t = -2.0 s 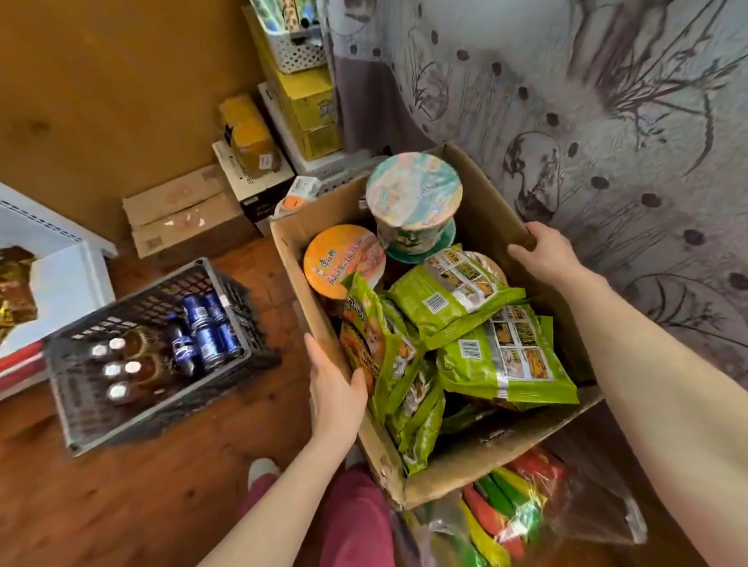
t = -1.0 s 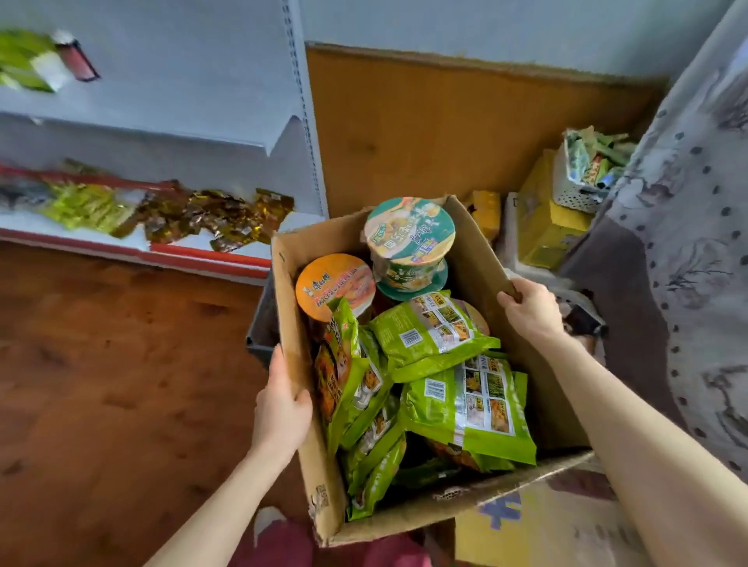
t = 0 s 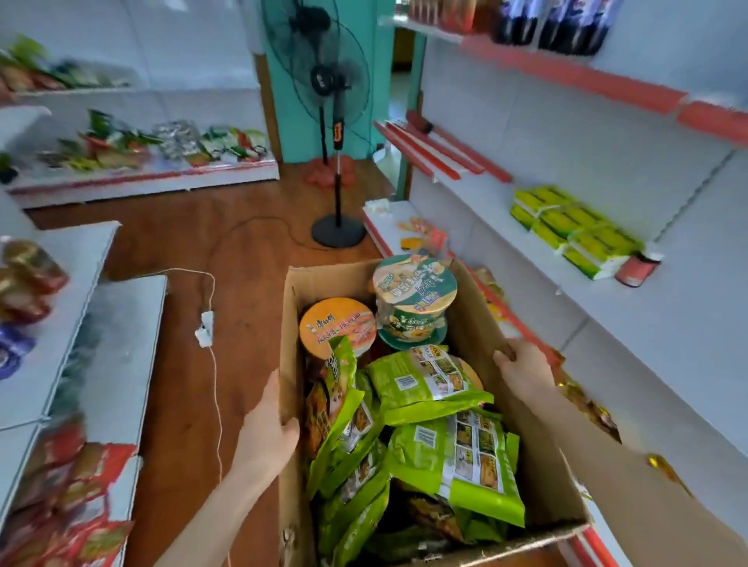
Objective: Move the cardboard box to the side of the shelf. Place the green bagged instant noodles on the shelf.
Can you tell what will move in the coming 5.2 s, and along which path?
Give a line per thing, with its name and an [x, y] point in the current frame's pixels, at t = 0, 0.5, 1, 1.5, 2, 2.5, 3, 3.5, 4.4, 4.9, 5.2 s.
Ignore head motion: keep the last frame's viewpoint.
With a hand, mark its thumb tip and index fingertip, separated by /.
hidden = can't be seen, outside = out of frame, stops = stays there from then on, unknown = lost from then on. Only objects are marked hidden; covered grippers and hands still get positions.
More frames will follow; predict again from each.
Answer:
open cardboard box: [418, 415] [293, 215] [244, 137] [184, 101] [120, 82] [16, 83] outside outside outside outside outside
green instant noodle packet: [425, 383] [302, 207] [252, 137] [191, 102] [122, 82] [18, 85] outside outside outside stops
green instant noodle packet: [332, 412] [237, 212] [207, 129] [152, 92] [91, 75] outside outside outside outside stops
green instant noodle packet: [458, 461] [324, 237] [268, 150] [205, 109] [139, 81] [36, 78] outside outside outside stops
left hand: [292, 415]/[276, 360] [211, 222]/[201, 197] [189, 139]/[177, 123] [137, 102]/[126, 90] [79, 85]/[61, 76] outside outside outside outside outside outside
right hand: [498, 351]/[499, 357] [341, 180]/[346, 185] [278, 117]/[281, 121] [213, 85]/[215, 89] [135, 65]/[137, 67] [29, 70]/[33, 73] outside outside outside outside outside

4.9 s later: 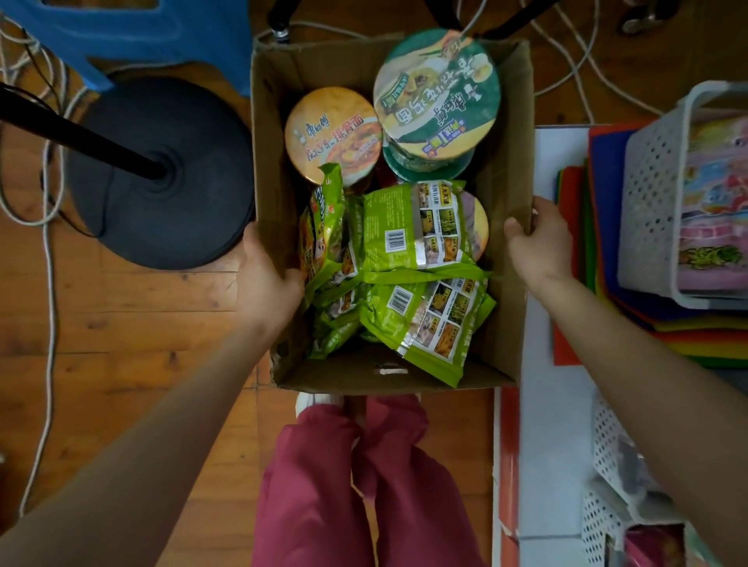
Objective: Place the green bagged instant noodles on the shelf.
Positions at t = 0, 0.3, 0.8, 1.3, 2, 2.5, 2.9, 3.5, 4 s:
green instant noodle packet: [416, 231] [412, 231] [407, 235] [713, 94] hidden hidden hidden hidden hidden
left hand: [290, 268]/[253, 216] [344, 274]/[313, 233] [304, 240]/[301, 225] unknown
right hand: [514, 215]/[523, 198] [411, 281]/[411, 221] [442, 256]/[413, 220] unknown

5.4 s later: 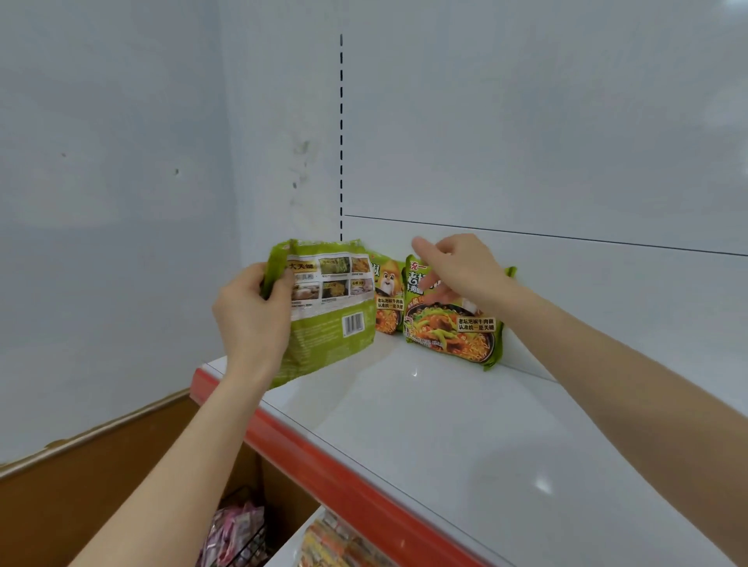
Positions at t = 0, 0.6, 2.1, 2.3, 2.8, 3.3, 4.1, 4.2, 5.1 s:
green instant noodle packet: [323, 309] [423, 308] [574, 342] [572, 338] stops
left hand: [283, 265]/[289, 283] [383, 300]/[365, 276] [479, 447]/[470, 412] [481, 443]/[469, 406] [338, 490]/[314, 498] outside outside outside outside
right hand: [415, 235]/[422, 258] [410, 260]/[406, 246] [558, 302]/[574, 273] [559, 302]/[576, 266] [325, 289]/[330, 284] outside outside outside outside

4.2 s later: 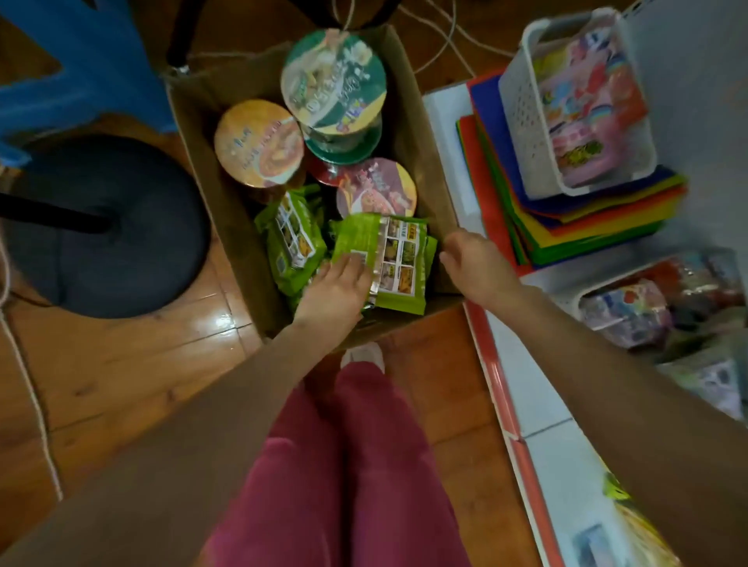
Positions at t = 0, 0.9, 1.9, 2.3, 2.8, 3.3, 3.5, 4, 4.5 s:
green instant noodle packet: [383, 262] [348, 165] hidden hidden hidden hidden hidden hidden hidden
left hand: [348, 319]/[360, 265] [318, 189]/[319, 154] unknown
right hand: [445, 249]/[449, 247] [356, 300]/[370, 259] unknown

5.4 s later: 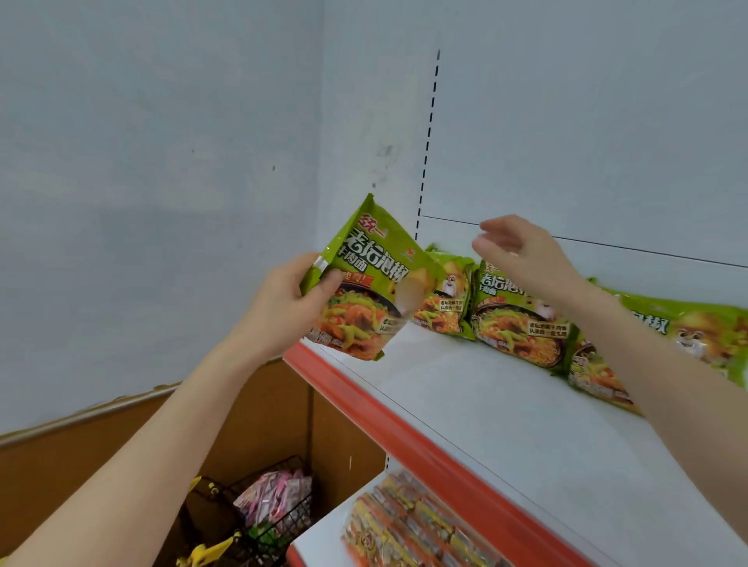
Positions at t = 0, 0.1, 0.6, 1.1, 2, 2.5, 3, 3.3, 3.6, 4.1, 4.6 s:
green instant noodle packet: [369, 281] [399, 290] [513, 293] [521, 321] [516, 320] [511, 317] stops
left hand: [341, 264]/[348, 274] [371, 272]/[376, 281] [451, 341]/[435, 312] [451, 383]/[431, 399] [450, 381]/[440, 392] [456, 368]/[432, 372] [215, 513]/[182, 545] outside outside outside outside
right hand: [470, 239]/[473, 223] [461, 256]/[458, 225] [543, 272]/[554, 253] [526, 289]/[533, 268] [522, 281]/[533, 270] [519, 247]/[517, 249] [212, 328]/[215, 329] [97, 547]/[110, 534] outside outside outside

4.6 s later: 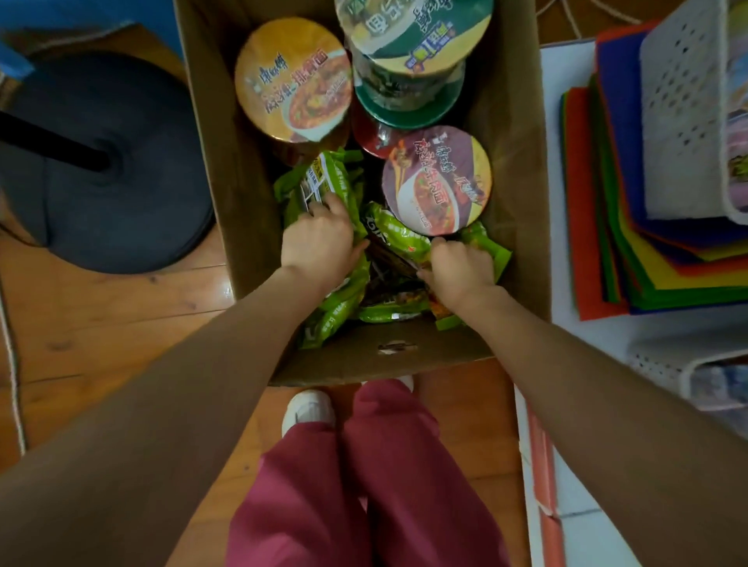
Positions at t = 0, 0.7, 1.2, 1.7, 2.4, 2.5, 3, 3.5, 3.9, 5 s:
green instant noodle packet: [400, 240] [415, 244] hidden hidden hidden hidden hidden hidden hidden hidden
green instant noodle packet: [323, 199] [299, 154] hidden hidden hidden hidden hidden hidden hidden hidden
left hand: [364, 235]/[325, 184] [257, 241]/[263, 213] unknown
right hand: [424, 265]/[437, 250] [480, 264]/[474, 252] unknown

